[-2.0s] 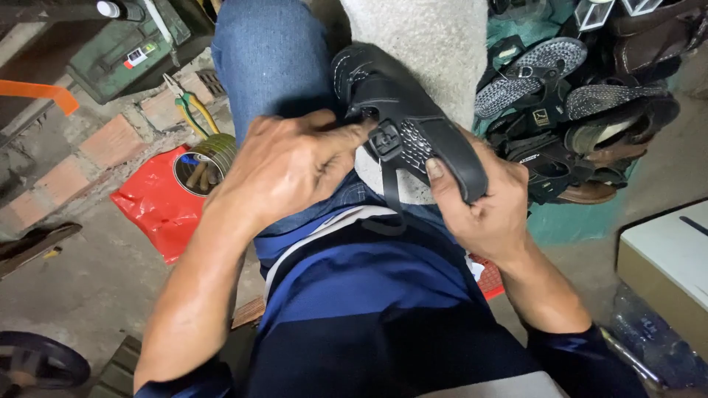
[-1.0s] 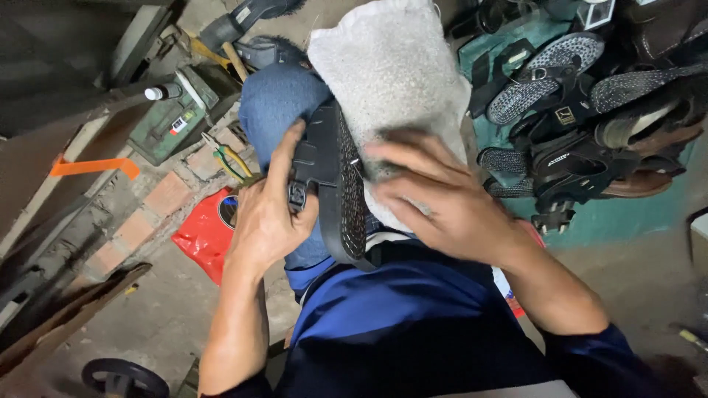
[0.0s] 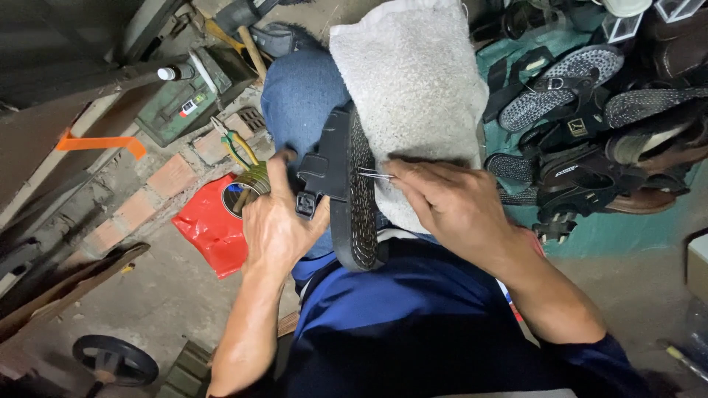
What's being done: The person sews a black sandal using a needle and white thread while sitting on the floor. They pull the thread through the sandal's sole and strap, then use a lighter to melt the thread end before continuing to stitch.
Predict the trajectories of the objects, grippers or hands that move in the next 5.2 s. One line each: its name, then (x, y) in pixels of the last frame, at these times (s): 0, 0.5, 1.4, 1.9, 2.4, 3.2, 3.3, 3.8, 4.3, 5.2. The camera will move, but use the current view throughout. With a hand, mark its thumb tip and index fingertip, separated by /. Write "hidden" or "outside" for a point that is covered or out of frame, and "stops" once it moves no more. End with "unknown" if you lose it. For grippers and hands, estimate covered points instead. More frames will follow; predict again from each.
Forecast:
black sandal with white stitching: (346, 186) (356, 183) (377, 181) (401, 170) (398, 169) (421, 156) (427, 151) (425, 153) (426, 149) (388, 168)
sewing awl with wooden handle: (368, 174) (358, 178) (334, 190) (331, 190) (364, 196) (335, 232) (321, 204) (378, 194) (379, 188) (373, 171)
white thread: (376, 174) (376, 172) (344, 195) (359, 194) (384, 211) (366, 191) (364, 188) (366, 187) (368, 185) (379, 172)
left hand: (332, 191)/(288, 159) (342, 193)/(297, 129) (337, 191)/(319, 186) (332, 194)/(325, 194) (371, 206)/(366, 199) (357, 221)/(358, 209) (327, 219)/(312, 193) (378, 223)/(387, 185) (369, 217)/(384, 182) (350, 184)/(340, 202)
right hand: (398, 181)/(385, 163) (400, 184)/(381, 187) (399, 237)/(408, 158) (453, 200)/(425, 172) (423, 224)/(448, 211) (461, 193)/(461, 173) (478, 181)/(490, 206) (464, 177)/(464, 214) (469, 176)/(465, 204) (398, 223)/(414, 176)

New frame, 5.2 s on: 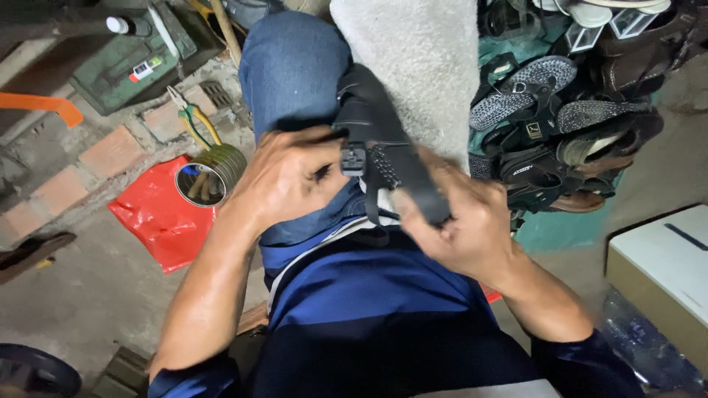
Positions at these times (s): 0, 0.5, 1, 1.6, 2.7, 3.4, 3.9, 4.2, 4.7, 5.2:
black sandal with white stitching: (387, 142) (337, 158) (337, 155) (338, 155) (343, 170) (408, 145) (416, 136) (419, 138) (415, 132) (409, 139)
sewing awl with wooden handle: (366, 146) (362, 139) (363, 141) (366, 143) hidden (357, 157) (377, 165) (383, 166) (391, 166) (368, 170)
white thread: (379, 144) (388, 135) (381, 140) (373, 147) (383, 180) (370, 149) (397, 161) (402, 162) (408, 163) (469, 132)
left hand: (343, 158)/(330, 177) (311, 163)/(294, 156) (311, 153)/(294, 150) (320, 155)/(298, 145) (318, 177)/(301, 123) (361, 162)/(344, 133) (382, 156)/(375, 136) (384, 133)/(381, 135) (378, 147)/(371, 130) (365, 151)/(376, 138)
right hand: (397, 198)/(415, 150) (387, 140)/(429, 111) (460, 88)/(439, 96) (382, 155)/(369, 130) (357, 265)/(382, 132) (456, 193)/(441, 122) (476, 181)/(449, 117) (468, 183)/(448, 118) (469, 184)/(449, 112) (511, 132)/(510, 158)

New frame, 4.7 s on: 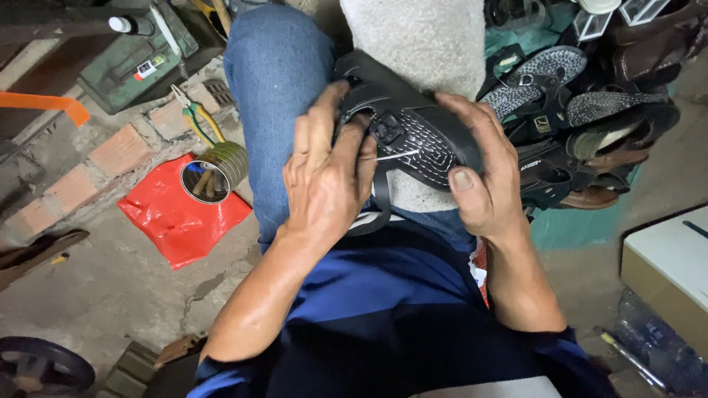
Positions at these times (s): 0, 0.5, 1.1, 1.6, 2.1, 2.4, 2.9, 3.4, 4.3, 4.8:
black sandal with white stitching: (407, 122) (403, 131) (408, 130) (426, 120) (436, 123) (433, 125) (435, 126) (436, 126) (334, 141) (333, 139)
sewing awl with wooden handle: (385, 158) (362, 162) (375, 165) (367, 179) (359, 195) (402, 183) (409, 148) (413, 146) (359, 123) (358, 118)
white thread: (403, 155) (467, 124) (496, 156) (461, 155) (428, 154) (409, 154) hidden hidden (409, 126) (372, 125)
left hand: (371, 139)/(364, 121) (358, 143)/(370, 129) (370, 144)/(380, 130) (378, 166)/(386, 160) (339, 224)/(347, 190) (383, 222)/(412, 176) (374, 201)/(405, 155) (390, 196)/(412, 152) (310, 153)/(280, 139) (306, 142)/(270, 69)
right hand: (459, 172)/(442, 101) (511, 124)/(510, 151) (556, 141)/(535, 146) (473, 153)/(472, 165) (497, 155)/(485, 172) (492, 163)/(484, 171) (488, 165)/(477, 165) (490, 164)/(480, 153) (458, 135)/(465, 146) (406, 186)/(399, 171)

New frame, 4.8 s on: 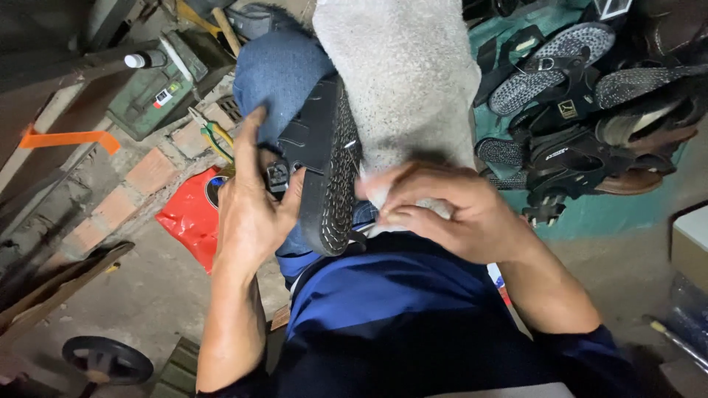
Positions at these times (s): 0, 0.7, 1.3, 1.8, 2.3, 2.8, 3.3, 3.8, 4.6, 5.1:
black sandal with white stitching: (326, 166) (324, 174) (333, 173) (330, 172) (333, 172) (343, 174) (352, 172) (333, 171) stops
sewing awl with wooden handle: (350, 144) (350, 160) hidden hidden (273, 189) (296, 194) (302, 185) (357, 154) (354, 148) (357, 153)
white thread: (357, 158) (359, 161) hidden hidden (369, 166) (308, 190) (311, 190) (361, 163) (378, 144) (361, 161)
left hand: (301, 170)/(258, 108) (313, 182)/(262, 148) (286, 192)/(257, 119) (315, 171)/(274, 127) (291, 198)/(267, 185) (288, 208)/(282, 223) (305, 195)/(303, 188) (308, 179)/(277, 114) (305, 179)/(292, 119) (308, 178)/(301, 108)
right hand: (396, 215)/(386, 203) (377, 162)/(369, 131) (366, 249)/(336, 142) (356, 246)/(323, 143) (361, 273)/(362, 130) (378, 254)/(403, 158) (384, 256)/(389, 195) (357, 262)/(350, 185) (406, 152)/(395, 146) (369, 201)/(356, 192)

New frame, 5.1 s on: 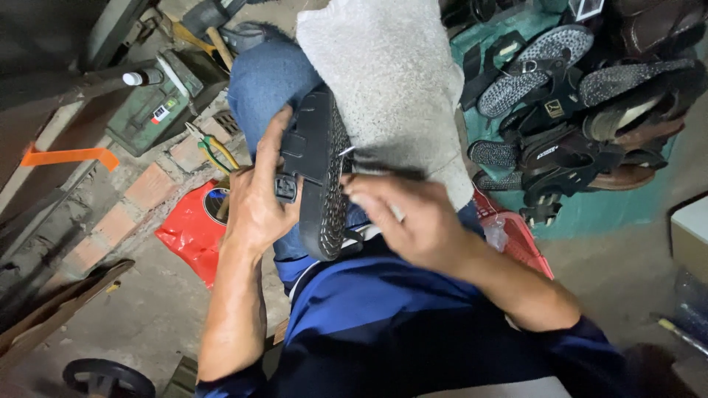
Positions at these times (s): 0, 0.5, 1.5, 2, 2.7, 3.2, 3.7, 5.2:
black sandal with white stitching: (320, 171) (318, 171) (316, 177) (317, 176) (316, 177) (324, 175) (362, 161) (423, 247)
sewing awl with wooden handle: (345, 151) (341, 148) (343, 158) (343, 163) (341, 163) (293, 195) hidden hidden
white thread: (347, 156) (392, 120) (348, 163) (347, 169) (348, 171) hidden hidden hidden
left hand: (299, 178)/(288, 109) (294, 175)/(278, 117) (301, 185)/(273, 129) (308, 192)/(266, 166) (303, 177)/(262, 139) (298, 204)/(290, 190) (306, 195)/(328, 183) (372, 285)/(383, 259)
right hand: (356, 195)/(344, 187) (453, 82)/(475, 42) (357, 170)/(337, 147) (361, 171)/(349, 149) (327, 255)/(335, 126) (346, 252)/(360, 163) (403, 236)/(400, 168) (426, 283)/(446, 265)

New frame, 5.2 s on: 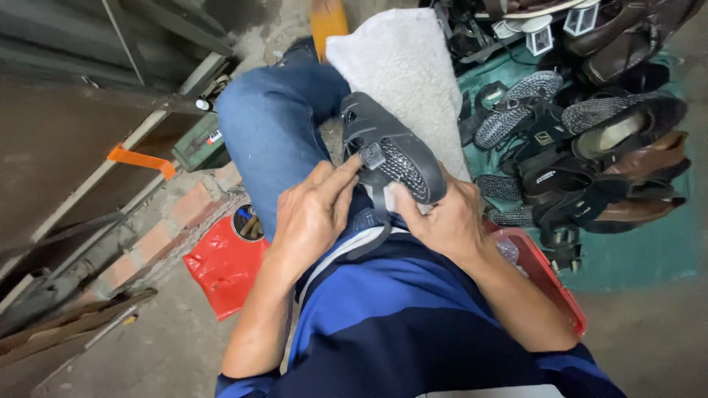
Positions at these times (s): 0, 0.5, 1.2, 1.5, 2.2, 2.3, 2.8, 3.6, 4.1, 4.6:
black sandal with white stitching: (392, 148) (367, 171) (331, 104) (327, 79) (318, 106) (317, 100) (316, 96) (315, 97) (315, 89) (321, 79)
white thread: hidden hidden hidden (345, 69) (369, 67) (368, 68) (346, 56) (333, 77) (356, 72) (410, 57)
left hand: (350, 183)/(361, 163) (335, 188)/(337, 201) (322, 117)/(291, 95) (321, 90)/(310, 63) (307, 103)/(291, 76) (306, 96)/(291, 70) (303, 89)/(291, 63) (299, 91)/(290, 63) (302, 81)/(291, 58) (310, 77)/(290, 49)
right hand: (398, 186)/(415, 172) (382, 209)/(392, 181) (338, 145)/(345, 106) (331, 106)/(334, 74) (402, 42)/(397, 45) (399, 45)/(397, 51) (363, 19)/(362, 38) (330, 62)/(335, 60) (379, 56)/(374, 63) (416, 47)/(401, 45)

